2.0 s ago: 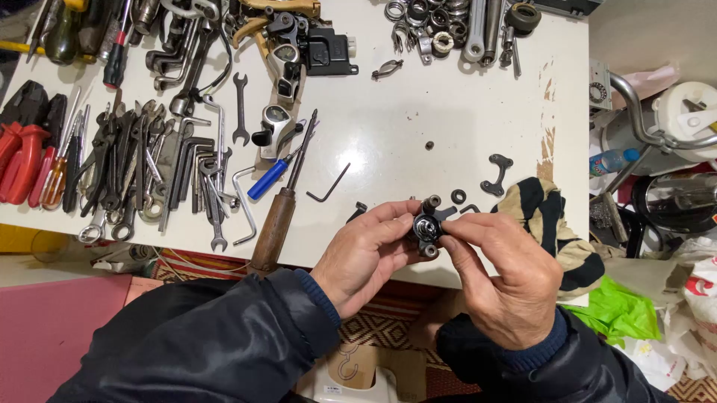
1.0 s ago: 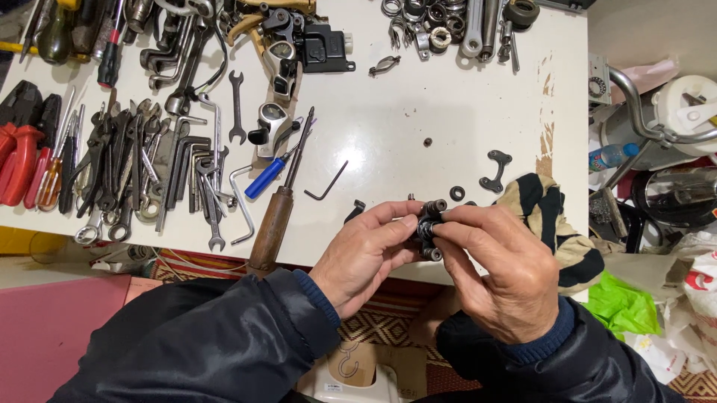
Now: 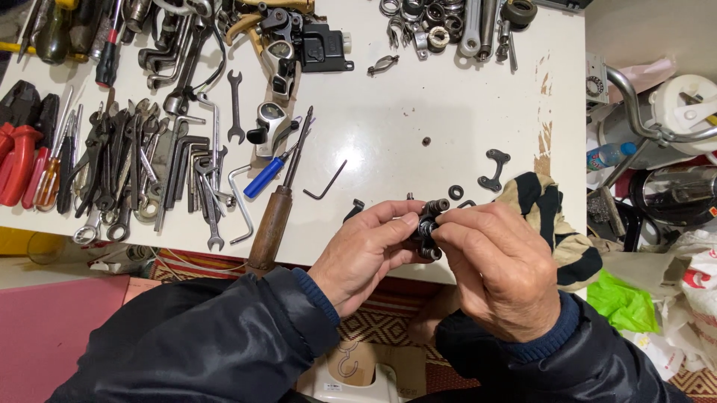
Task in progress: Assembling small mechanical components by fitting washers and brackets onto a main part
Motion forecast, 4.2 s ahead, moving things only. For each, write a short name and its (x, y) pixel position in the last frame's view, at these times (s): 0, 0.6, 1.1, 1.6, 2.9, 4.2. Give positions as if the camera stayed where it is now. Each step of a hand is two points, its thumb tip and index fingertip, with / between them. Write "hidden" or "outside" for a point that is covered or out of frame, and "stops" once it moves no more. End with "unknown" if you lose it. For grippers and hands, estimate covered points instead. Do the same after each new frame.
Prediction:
black brake caliper body: (428, 229) (429, 230) (426, 231) (428, 233) (426, 227) (413, 231)
right hand: (445, 233)/(439, 234) (446, 229)/(439, 228) (447, 235)/(437, 232) (450, 237)/(439, 234) (444, 239)/(427, 232) (422, 235)/(423, 207)

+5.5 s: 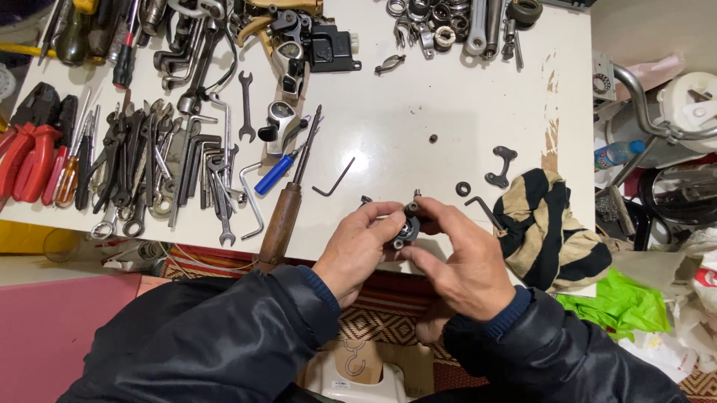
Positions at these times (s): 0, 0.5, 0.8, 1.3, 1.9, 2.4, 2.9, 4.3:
right hand: (404, 250)/(416, 196) (402, 246)/(412, 194) (401, 247)/(407, 199) (406, 249)/(403, 203) (406, 237)/(410, 221) (404, 235)/(402, 229) (404, 234)/(404, 231) (439, 235)/(440, 225)

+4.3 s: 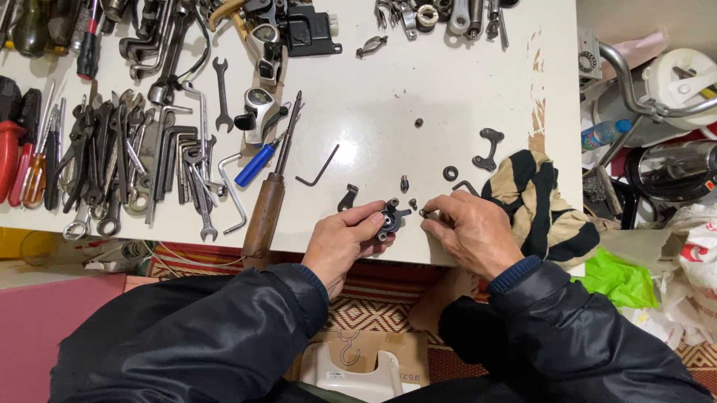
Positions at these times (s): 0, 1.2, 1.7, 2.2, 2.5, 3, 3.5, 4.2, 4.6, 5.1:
black ring washer: (450, 174) (450, 174) (449, 177) (415, 206) (435, 215) (434, 211) (416, 215) (400, 230) stops
left hand: (384, 214)/(382, 204) (382, 213)/(382, 204) (376, 212)/(381, 205) (376, 211)/(381, 205) (377, 211)/(383, 205) (378, 208)/(384, 204) (380, 200)/(375, 192) (403, 221)/(406, 212) (399, 230)/(404, 209) (400, 230)/(407, 211)
right hand: (427, 221)/(428, 211) (465, 182)/(466, 166) (450, 183)/(452, 170) (423, 218)/(422, 194) (455, 216)/(424, 212) (449, 219)/(429, 205) (419, 225)/(427, 205) (405, 237)/(407, 211) (405, 240)/(407, 221) (401, 240)/(399, 220)

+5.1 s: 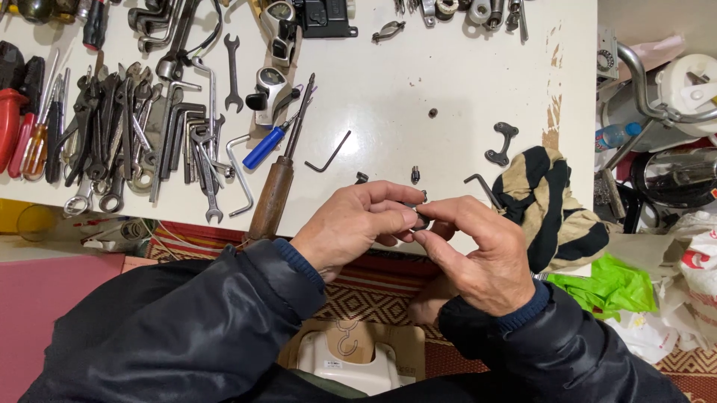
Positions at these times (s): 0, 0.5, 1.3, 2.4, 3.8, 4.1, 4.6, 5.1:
black ring washer: (419, 222) (423, 209) (403, 210) stops
left hand: (412, 219)/(419, 201) (397, 197)/(397, 184) (392, 205)/(391, 203) stops
right hand: (414, 229)/(414, 208) (422, 219)/(430, 198) (400, 220)/(411, 199) (401, 219)/(403, 199) (406, 214)/(409, 201) (403, 213)/(408, 203) stops

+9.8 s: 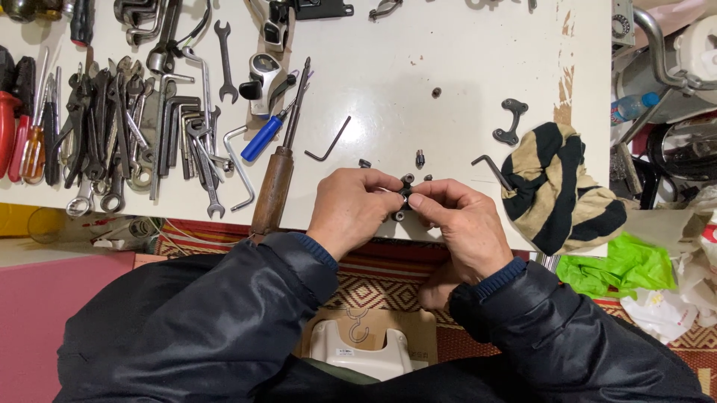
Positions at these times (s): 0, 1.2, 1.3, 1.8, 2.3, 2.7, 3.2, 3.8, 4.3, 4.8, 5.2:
left hand: (400, 200)/(395, 186) (397, 201)/(393, 188) (396, 199)/(393, 187) (396, 199)/(395, 188) (394, 199)/(392, 193) (397, 200)/(391, 200) stops

